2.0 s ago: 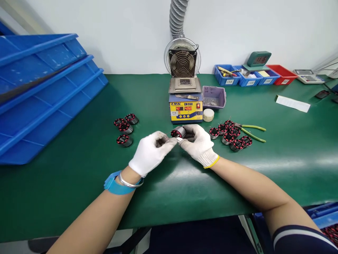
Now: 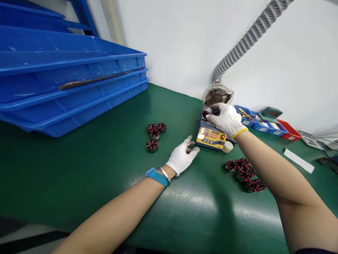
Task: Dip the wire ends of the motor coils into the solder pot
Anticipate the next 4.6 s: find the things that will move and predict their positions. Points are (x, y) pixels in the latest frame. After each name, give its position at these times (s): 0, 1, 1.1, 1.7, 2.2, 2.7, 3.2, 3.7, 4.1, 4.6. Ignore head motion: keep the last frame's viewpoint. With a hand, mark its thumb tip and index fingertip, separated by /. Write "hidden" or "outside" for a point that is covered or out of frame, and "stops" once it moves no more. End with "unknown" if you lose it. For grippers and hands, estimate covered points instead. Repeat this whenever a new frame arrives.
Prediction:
black and red motor coil: (207, 113) (219, 112) (222, 109) (223, 109) (224, 110) (222, 123) (225, 166) stops
black and red motor coil: (152, 146) (152, 146) (152, 146) (152, 146) (152, 146) (152, 146) (168, 151) (182, 155) (194, 160) (201, 158)
left hand: (198, 149)/(192, 136) (195, 148)/(190, 136) (194, 148)/(190, 136) (195, 147)/(191, 137) (196, 148)/(192, 138) (199, 152)/(194, 140) (175, 148)/(164, 138) (190, 159)/(186, 151) (200, 167)/(200, 150) (200, 165)/(196, 167)
right hand: (209, 116)/(210, 112) (218, 113)/(219, 111) (220, 111)/(222, 110) (220, 113)/(223, 112) (220, 112)/(224, 113) (224, 124)/(223, 124) (227, 164)/(226, 157) (194, 167)/(194, 157) (198, 162)/(199, 152) (201, 161)/(203, 151)

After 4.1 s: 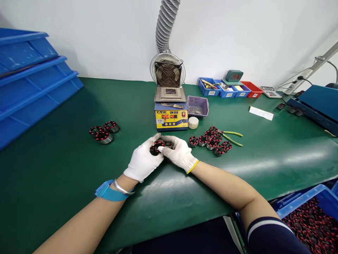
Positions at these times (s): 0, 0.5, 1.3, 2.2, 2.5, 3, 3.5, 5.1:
black and red motor coil: (157, 147) (163, 143) (162, 143) (173, 72) (172, 74) (170, 72) (140, 117) (166, 83)
left hand: (163, 151)/(161, 135) (160, 149)/(159, 152) (138, 138)/(137, 142) (154, 133)/(154, 143) (155, 134)/(154, 144) (154, 134)/(157, 140) (154, 134)/(150, 124) (156, 136)/(154, 127)
right hand: (159, 148)/(160, 137) (163, 144)/(165, 135) (162, 144)/(165, 135) (174, 75)/(175, 69) (173, 81)/(174, 74) (171, 78)/(173, 71) (141, 115)/(145, 107) (167, 81)/(173, 79)

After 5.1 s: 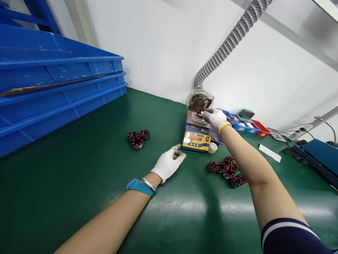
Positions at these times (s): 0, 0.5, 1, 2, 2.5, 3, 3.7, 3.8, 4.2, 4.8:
black and red motor coil: (201, 113) (177, 146) (206, 112) (208, 109) (209, 111) (217, 177) (221, 177) stops
black and red motor coil: (137, 143) (137, 143) (148, 145) (169, 147) (170, 150) (170, 150) (180, 162) (179, 162) (180, 161) (186, 159)
left hand: (184, 154)/(181, 145) (176, 152)/(175, 140) (168, 147)/(157, 136) (173, 151)/(167, 142) (176, 153)/(167, 141) (175, 155)/(170, 148) (189, 168)/(186, 154) (188, 167)/(186, 153) (184, 165)/(183, 157) (184, 154)/(181, 160)
right hand: (204, 112)/(206, 111) (177, 147)/(176, 145) (204, 114)/(206, 110) (205, 113)/(207, 109) (207, 113)/(209, 111) (221, 176)/(215, 172) (187, 163)/(184, 155) (186, 166)/(184, 155) (186, 166)/(189, 152) (188, 162)/(189, 151)

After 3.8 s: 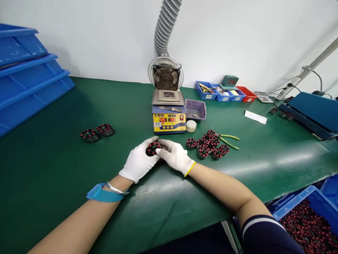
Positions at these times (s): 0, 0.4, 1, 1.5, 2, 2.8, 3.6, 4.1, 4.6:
black and red motor coil: (154, 148) (154, 147) (157, 144) (156, 144) (154, 142) (154, 142) (156, 141) (157, 141) (161, 109)
left hand: (161, 152)/(158, 137) (157, 150)/(156, 142) (147, 140)/(148, 147) (150, 144)/(148, 150) (158, 153)/(160, 145) (156, 148)/(151, 154) (135, 137)/(135, 141) (143, 144)/(143, 146) (149, 147)/(150, 148)
right hand: (156, 151)/(154, 140) (157, 151)/(159, 135) (160, 147)/(162, 135) (159, 145)/(161, 135) (159, 142)/(158, 132) (157, 144)/(159, 132) (156, 146)/(160, 132) (157, 145)/(161, 131) (166, 115)/(168, 102)

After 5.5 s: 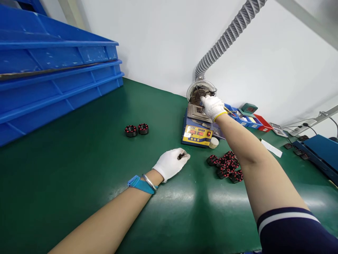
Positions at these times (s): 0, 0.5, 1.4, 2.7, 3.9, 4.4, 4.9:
black and red motor coil: (203, 101) (186, 119) (204, 103) (210, 103) (206, 105) (208, 105) (201, 158)
left hand: (188, 155)/(186, 158) (184, 148)/(178, 136) (187, 153)/(178, 136) (186, 152)/(179, 138) (186, 152)/(180, 139) (184, 151)/(178, 138) (153, 131)/(138, 117)
right hand: (205, 108)/(203, 101) (188, 121)/(191, 111) (203, 110)/(203, 96) (206, 104)/(207, 103) (202, 108)/(205, 103) (204, 109)/(207, 104) (203, 157)/(196, 152)

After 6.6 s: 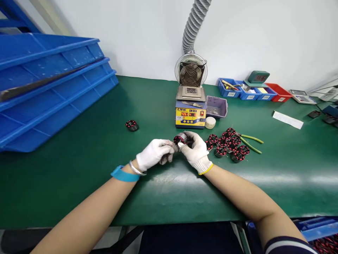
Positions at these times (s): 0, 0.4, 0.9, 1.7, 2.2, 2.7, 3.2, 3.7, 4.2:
black and red motor coil: (180, 140) (180, 139) (179, 135) (178, 137) (182, 132) (200, 75) (196, 77) (173, 97) (162, 125)
left hand: (171, 150)/(174, 152) (174, 140)/(170, 147) (179, 148)/(181, 141) (156, 132)/(155, 133) (161, 134)/(161, 138) (172, 132)/(172, 139) (172, 133)/(174, 136) (168, 129)/(163, 119) (163, 130)/(158, 118)
right hand: (180, 143)/(184, 132) (179, 141)/(182, 133) (182, 135)/(180, 129) (178, 139)/(181, 129) (182, 136)/(186, 126) (198, 80)/(201, 71) (195, 86)/(196, 77) (174, 97)/(179, 92) unknown

